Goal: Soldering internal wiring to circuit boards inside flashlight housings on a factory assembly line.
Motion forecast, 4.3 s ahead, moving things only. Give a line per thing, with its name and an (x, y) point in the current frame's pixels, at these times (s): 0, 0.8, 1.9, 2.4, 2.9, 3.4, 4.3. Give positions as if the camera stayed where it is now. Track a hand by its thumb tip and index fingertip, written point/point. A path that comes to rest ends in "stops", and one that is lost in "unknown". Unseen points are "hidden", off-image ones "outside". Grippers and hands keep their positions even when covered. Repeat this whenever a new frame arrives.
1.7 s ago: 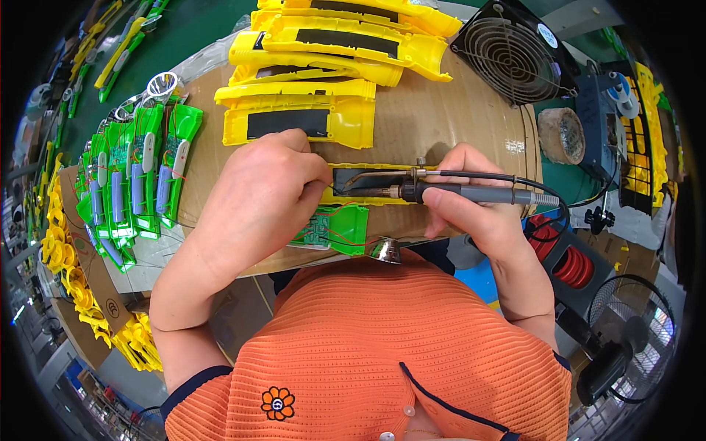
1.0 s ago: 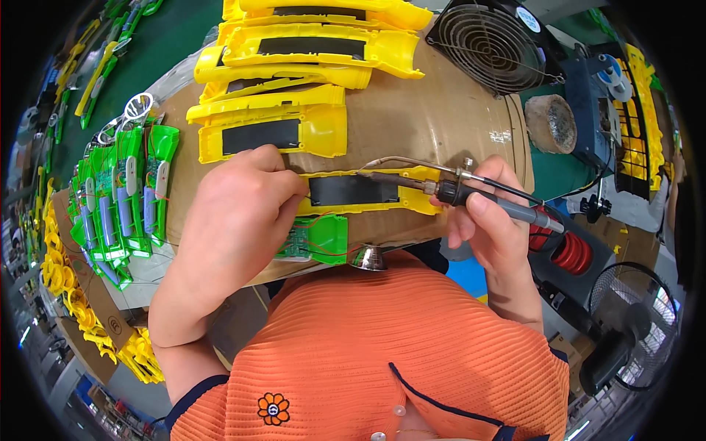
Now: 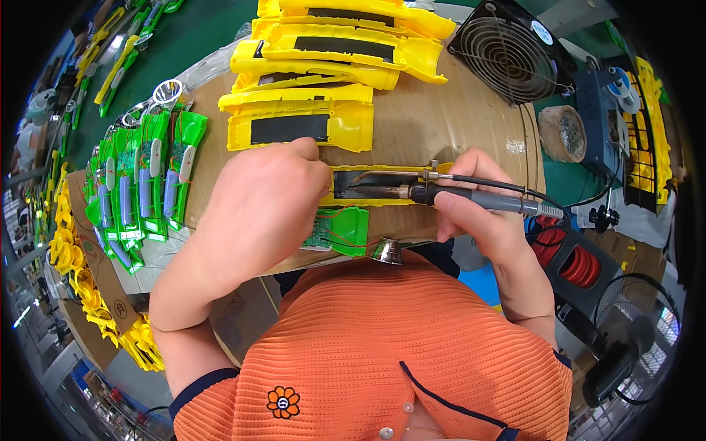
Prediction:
soldering iron with solder feed tube: (450, 196) (445, 195) (477, 194) (472, 198) (491, 203) (480, 207) (480, 206)
left hand: (311, 190)/(309, 190) (320, 187)/(308, 189) (311, 191)/(307, 189) (342, 219)/(342, 208) (364, 199)/(367, 192) (358, 201)/(357, 197) (357, 198)/(350, 197)
right hand: (442, 200)/(455, 190) (429, 198)/(443, 188) (483, 194)/(490, 184) (480, 195)/(477, 191) (496, 203)/(503, 192) (469, 211)/(480, 201) (495, 202)/(493, 203)

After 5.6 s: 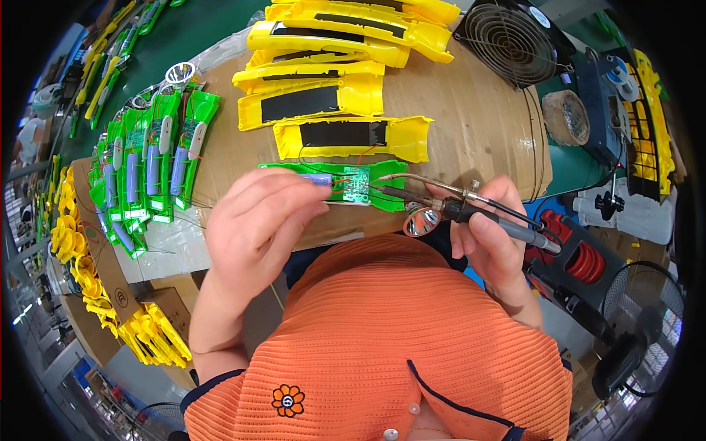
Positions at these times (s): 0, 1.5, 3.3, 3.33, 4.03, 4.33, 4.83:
soldering iron with solder feed tube: (466, 213) (463, 225) (521, 168) (524, 170) (527, 159) (525, 157) (524, 167)
green flashlight housing with circuit board: (336, 184) hidden (165, 35) stops
green flashlight housing with circuit board: hidden hidden outside outside (121, 27) (82, 164) hidden
right hand: (475, 214)/(485, 202) (456, 225)/(473, 211) (538, 176)/(536, 180) (538, 176)/(537, 176) (544, 168)/(535, 165) (540, 164)/(534, 162) (538, 170)/(537, 174)

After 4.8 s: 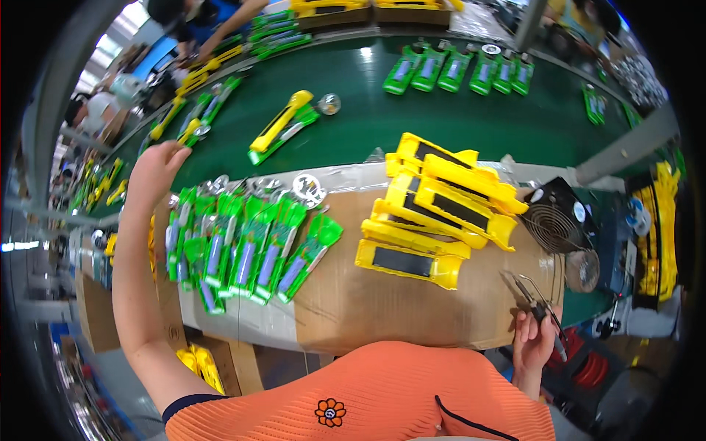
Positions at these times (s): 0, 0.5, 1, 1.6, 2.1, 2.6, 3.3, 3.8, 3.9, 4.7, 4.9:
soldering iron with solder feed tube: (539, 313) (541, 315) (541, 318) (542, 320) (542, 329) (497, 348) (483, 339) (482, 339) (484, 339) (537, 315) (534, 311)
yellow flashlight shell with black panel: (408, 263) (409, 262) (432, 280) stops
green flashlight housing with circuit board: (402, 71) (402, 71) (402, 71) (361, 51) (408, 320) (414, 318) (421, 321) stops
left hand: (192, 152)/(183, 152) (364, 279)/(369, 259) (389, 80)/(382, 77) (351, 77)/(340, 62) (376, 329)/(396, 307) (406, 331)/(416, 322) (411, 323)/(411, 321) (409, 325)/(411, 322) (408, 327)/(410, 324) (439, 334)/(454, 323) (459, 328)/(479, 317)
right hand: (548, 317)/(548, 318) (550, 319)/(549, 316) (552, 323)/(548, 320) (549, 324)/(549, 316) (553, 335)/(554, 324) (506, 351)/(513, 344) (479, 341)/(488, 334) (477, 342)/(487, 336) (479, 342)/(489, 335) (547, 319)/(548, 314) (543, 316)/(544, 311)

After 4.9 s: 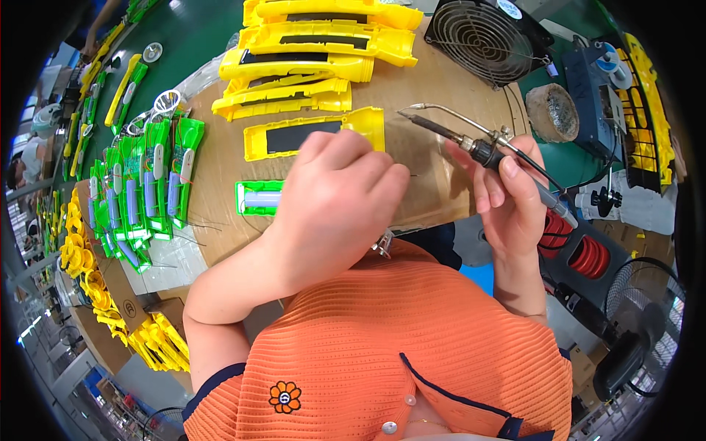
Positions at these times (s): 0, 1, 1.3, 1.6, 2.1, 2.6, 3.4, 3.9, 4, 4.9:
soldering iron with solder feed tube: (490, 158) (437, 164) (431, 163) (429, 164) (436, 162) (456, 159) (483, 175) (474, 177) (470, 178) (468, 168)
yellow flashlight shell with black panel: (309, 135) (355, 162) (358, 162) (357, 162) (359, 162) (368, 162) (359, 156) (367, 161) stops
left hand: (378, 199)/(400, 175) (313, 163)/(316, 160) (313, 163)/(317, 160) (313, 165)/(314, 163) (313, 165)/(315, 161) (308, 169)/(311, 161) (358, 173)/(357, 164) (354, 168)/(348, 171) (354, 167)/(348, 170) (348, 166)/(341, 164)
right hand: (507, 162)/(507, 156) (430, 163)/(441, 157) (423, 165)/(436, 157) (421, 165)/(434, 158) (433, 158)/(445, 153) (461, 158)/(471, 148) (502, 168)/(500, 161) (467, 183)/(478, 172) (461, 184)/(473, 173) (481, 169)/(483, 166)

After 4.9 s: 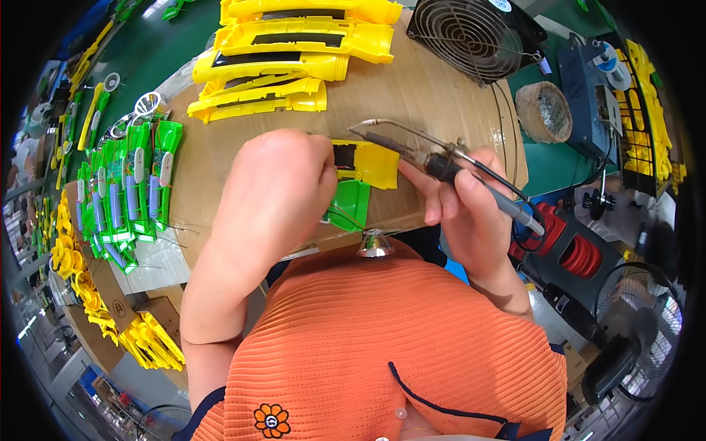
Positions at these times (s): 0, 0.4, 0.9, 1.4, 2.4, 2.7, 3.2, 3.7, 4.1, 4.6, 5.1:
soldering iron with solder feed tube: (448, 171) (443, 159) (439, 198) (431, 219) (415, 222) (427, 217) (472, 169) (481, 166) (480, 166) (482, 166) (489, 175)
yellow flashlight shell with black panel: (344, 158) (324, 141) (307, 142) (307, 142) (307, 142) (307, 142) (307, 143) (271, 176) (155, 38) (125, 62) (125, 62)
green flashlight housing with circuit board: (344, 205) (327, 190) (283, 197) (305, 195) (309, 194) (309, 195) (301, 197) (290, 212) (164, 42) (132, 70) (132, 70)
yellow flashlight shell with black panel: (258, 101) (258, 101) (258, 101) (258, 101) (258, 101) (258, 101) (258, 101) (258, 101) (258, 101) (253, 98) (283, 144)
left hand: (322, 169)/(315, 166) (306, 157)/(298, 152) (221, 237)/(225, 216) (284, 220)/(290, 208) (290, 219)/(293, 208) (289, 219)/(292, 209) (267, 155)/(281, 120) (231, 226)/(250, 176) (146, 69)/(150, 32) (212, 114)/(211, 91) (164, 2)/(164, 0)
right hand: (462, 172)/(464, 168) (454, 159)/(458, 154) (451, 202)/(461, 188) (438, 216)/(449, 208) (413, 226)/(426, 214) (426, 220)/(439, 208) (488, 171)/(488, 172) (498, 170)/(498, 173) (500, 171)/(499, 173) (500, 171)/(497, 170) (505, 179)/(503, 181)

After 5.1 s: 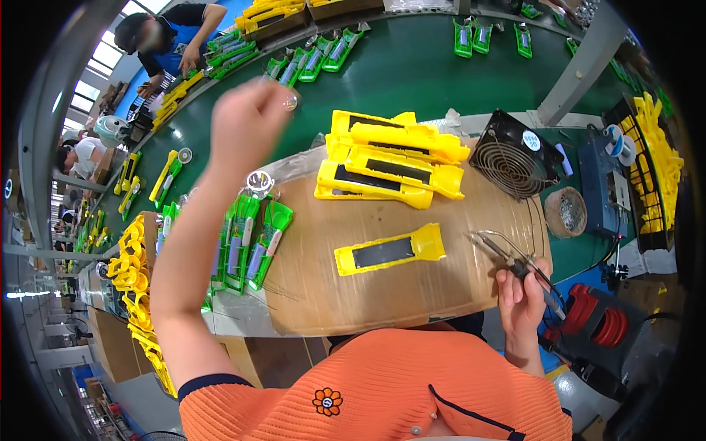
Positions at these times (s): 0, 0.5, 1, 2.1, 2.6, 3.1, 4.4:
soldering iron with solder feed tube: (521, 271) (525, 273) (522, 268) (451, 306) (446, 306) (452, 303) (482, 290)
green flashlight housing with circuit board: (275, 68) (245, 67) (380, 307) (372, 292) stops
left hand: (288, 98)/(285, 95) (245, 86)/(236, 81) (343, 314)/(359, 282) (359, 293)/(362, 288) stops
right hand: (532, 274)/(531, 274) (537, 276)/(537, 269) (537, 272)/(535, 267) (449, 307)/(460, 297) (442, 308)/(453, 298) (450, 306)/(461, 295) (487, 290)/(495, 281)

